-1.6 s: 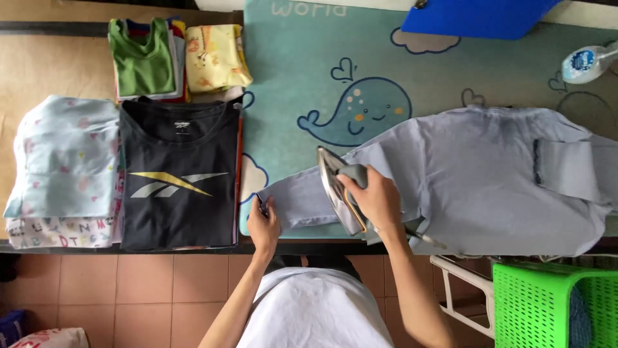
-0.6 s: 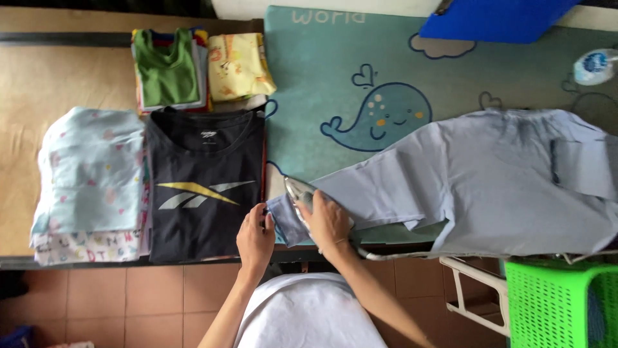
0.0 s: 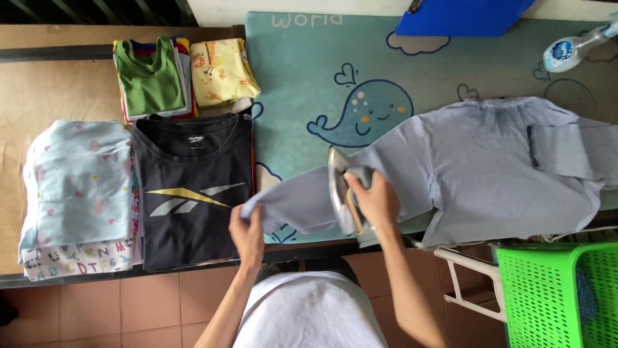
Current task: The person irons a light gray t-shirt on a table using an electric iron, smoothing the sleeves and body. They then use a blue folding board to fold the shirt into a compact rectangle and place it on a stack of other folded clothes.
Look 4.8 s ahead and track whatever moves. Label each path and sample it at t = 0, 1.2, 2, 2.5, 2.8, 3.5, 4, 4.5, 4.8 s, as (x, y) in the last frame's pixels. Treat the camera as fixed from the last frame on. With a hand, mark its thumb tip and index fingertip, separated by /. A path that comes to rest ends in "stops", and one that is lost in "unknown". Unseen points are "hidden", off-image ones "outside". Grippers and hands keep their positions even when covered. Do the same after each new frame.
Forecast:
gray electric iron: (348, 189) (340, 183) (339, 179) (369, 200) (348, 186) (351, 189) (382, 143) (574, 133) outside
left hand: (259, 206)/(254, 207) (284, 238)/(281, 229) (326, 244)/(328, 245) (328, 249)/(329, 247) (331, 249)/(333, 247) (331, 249)/(332, 250) (388, 211)/(382, 197) (492, 195)/(493, 179) (514, 193)/(517, 170)
right hand: (344, 177)/(361, 185) (331, 199)/(337, 186) (340, 193)/(345, 179) (376, 221)/(381, 206) (348, 201)/(356, 187) (348, 191)/(362, 184) (394, 124)/(406, 125) outside outside

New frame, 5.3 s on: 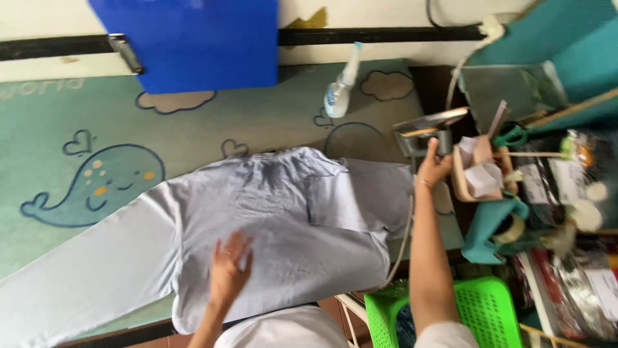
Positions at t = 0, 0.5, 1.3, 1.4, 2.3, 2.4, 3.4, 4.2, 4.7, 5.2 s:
light gray long-sleeved t-shirt: (266, 232) (263, 229) (158, 266) (133, 273) (57, 266) (74, 259) (159, 248) (176, 229) (215, 217) (216, 216)
left hand: (249, 252)/(253, 239) (168, 201)/(152, 186) outside outside outside outside outside (282, 286)/(281, 306) (336, 272)/(333, 270) (267, 289)/(281, 279)
right hand: (436, 138)/(439, 140) (330, 170)/(343, 158) (208, 165)/(194, 156) (168, 158)/(152, 152) (108, 200)/(100, 178) (174, 224)/(180, 200) (282, 154)/(285, 149) (294, 158)/(317, 169) (347, 146)/(354, 145) (369, 233)/(376, 245)

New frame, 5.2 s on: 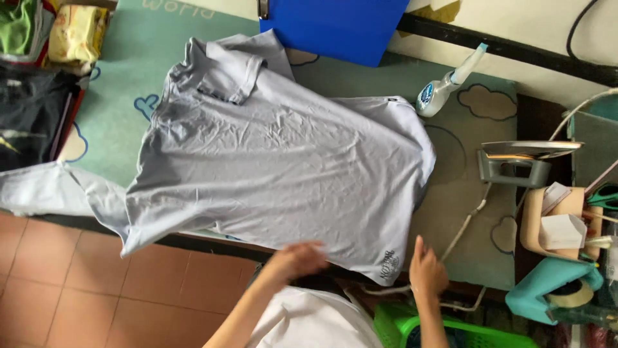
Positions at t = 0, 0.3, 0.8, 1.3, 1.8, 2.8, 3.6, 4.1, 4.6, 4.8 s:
light gray long-sleeved t-shirt: (285, 169) (285, 169) (285, 169) (281, 160) (289, 165) (290, 144) (292, 145) (286, 141) (286, 141) (288, 132)
clear spray bottle with blue label: (439, 93) (439, 93) (437, 92) (469, 76) stops
left hand: (310, 248)/(323, 246) (245, 177)/(250, 169) (319, 110)/(323, 103) (339, 103)/(340, 98) (276, 70)/(277, 67) (267, 120)/(263, 106) (232, 40)/(224, 33) (311, 195)/(323, 165) (317, 238)/(337, 217) (333, 242)/(357, 230)
right hand: (419, 240)/(420, 256) (408, 213)/(416, 219) (415, 103)/(442, 104) (447, 95)/(475, 96) (408, 111)/(411, 107) (372, 113)/(374, 100) (369, 57)/(371, 58) (397, 93)/(411, 80) (406, 188)/(424, 198) (405, 204)/(412, 213)

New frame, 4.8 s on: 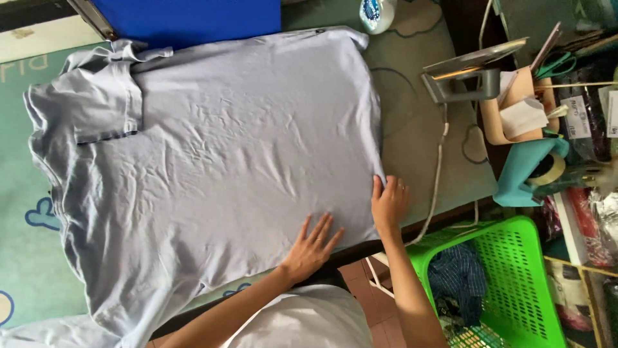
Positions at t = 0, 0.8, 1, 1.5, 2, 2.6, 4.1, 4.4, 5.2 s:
gray electric iron: (468, 73) (468, 73) (468, 73) (468, 73) (468, 73) (468, 73) (456, 66) (353, 176) (339, 171)
light gray long-sleeved t-shirt: (222, 159) (226, 167) (231, 164) (234, 161) (223, 162) (223, 162) (229, 174) stops
left hand: (327, 249)/(344, 229) (382, 228)/(399, 208) (396, 227)/(409, 203) (371, 210)/(365, 182) (372, 162)/(363, 138) (405, 157)/(386, 129) (372, 217)/(363, 192) (359, 243)/(350, 218) (307, 242)/(312, 225)
right hand: (376, 177)/(386, 181) (357, 57)/(363, 48) (358, 54)/(360, 43) (358, 141)/(372, 114) (368, 151)/(377, 144) (354, 107)/(368, 101) (463, 76)/(476, 72) (352, 170)/(367, 167) (331, 168)/(342, 155)

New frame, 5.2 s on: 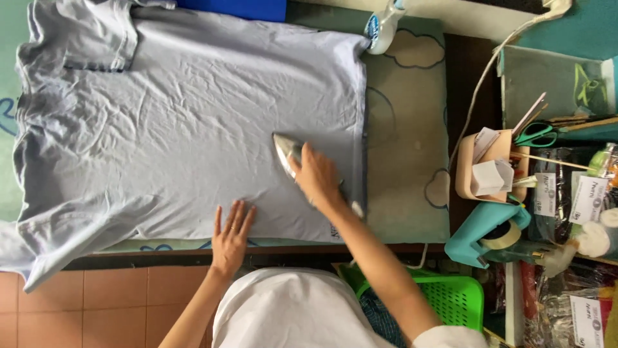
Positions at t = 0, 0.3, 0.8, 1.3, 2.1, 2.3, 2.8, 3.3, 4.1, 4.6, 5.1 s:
gray electric iron: (299, 166) (282, 218) (294, 213) (310, 191) (189, 207) (176, 223) (258, 164) (161, 211) (117, 200) (57, 182) (131, 170)
light gray long-sleeved t-shirt: (193, 130) (193, 130) (193, 130) (193, 130) (193, 130) (193, 130) (193, 130) (193, 130) (199, 142) (187, 138) (192, 133)
left hand: (244, 223)/(254, 208) (198, 233)/(202, 214) (190, 243)/(193, 216) (215, 221)/(226, 212) (102, 240)/(105, 221) (94, 251)/(97, 224) (182, 250)/(175, 218) (64, 190)/(26, 186) (29, 187)/(29, 195) (35, 219)/(11, 212) (32, 124)/(32, 132)
right hand: (289, 159)/(306, 151) (273, 239)/(275, 218) (278, 223)/(294, 213) (301, 191)/(320, 185) (167, 219)/(182, 205) (159, 241)/(173, 224) (246, 148)/(269, 151) (141, 220)/(166, 208) (87, 215)/(112, 203) (26, 195)/(48, 184) (114, 161)/(143, 163)

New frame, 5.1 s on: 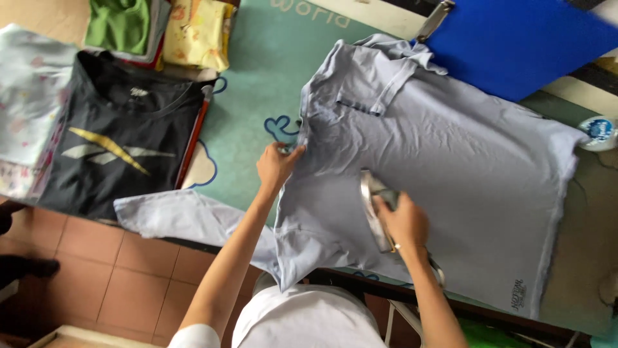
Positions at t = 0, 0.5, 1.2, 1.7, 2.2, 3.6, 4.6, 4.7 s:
gray electric iron: (380, 209) (320, 187) (414, 179) (338, 128) (362, 167) (431, 182) (499, 233) (538, 245)
left hand: (303, 146)/(285, 148) (281, 137)/(279, 138) (299, 112)/(287, 111) (305, 85)/(297, 87) (311, 100)/(285, 105) (387, 210)/(382, 182) (423, 264)/(426, 234) (426, 276)/(438, 246)
right hand: (378, 201)/(395, 206) (303, 187)/(321, 184) (416, 165)/(431, 178) (330, 115)/(345, 121) (354, 173)/(371, 167) (430, 173)/(440, 179) (504, 220)/(511, 235) (545, 232)/(549, 246)

